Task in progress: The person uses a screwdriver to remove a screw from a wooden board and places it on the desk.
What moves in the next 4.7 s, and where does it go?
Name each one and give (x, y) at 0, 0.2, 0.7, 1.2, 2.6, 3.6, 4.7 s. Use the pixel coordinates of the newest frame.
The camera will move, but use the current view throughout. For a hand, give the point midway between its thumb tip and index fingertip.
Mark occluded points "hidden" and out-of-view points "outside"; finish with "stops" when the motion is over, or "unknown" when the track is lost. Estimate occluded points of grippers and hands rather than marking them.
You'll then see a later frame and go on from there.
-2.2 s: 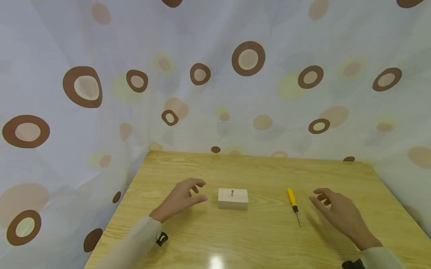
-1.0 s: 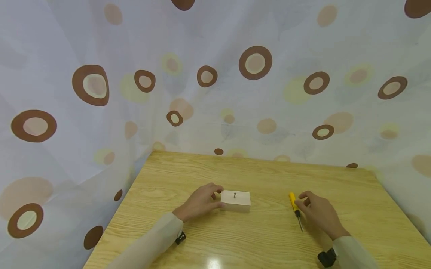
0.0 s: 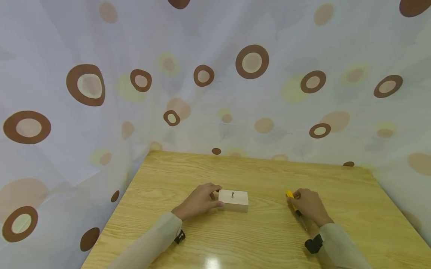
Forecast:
yellow-handled screwdriver: (296, 208) (296, 205) (293, 201) (286, 198) (264, 187) (244, 178) (240, 177)
right hand: (292, 196) (292, 192) (288, 186) (282, 183) (264, 175) (249, 171) (244, 169)

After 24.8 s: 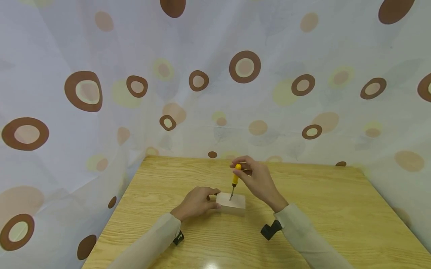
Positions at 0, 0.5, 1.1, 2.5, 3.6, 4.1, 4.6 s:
yellow-handled screwdriver: (235, 180) (234, 181) (233, 180) (259, 185) (276, 198) (282, 201) (283, 204)
right hand: (237, 167) (238, 168) (238, 167) (260, 169) (276, 179) (280, 182) (281, 184)

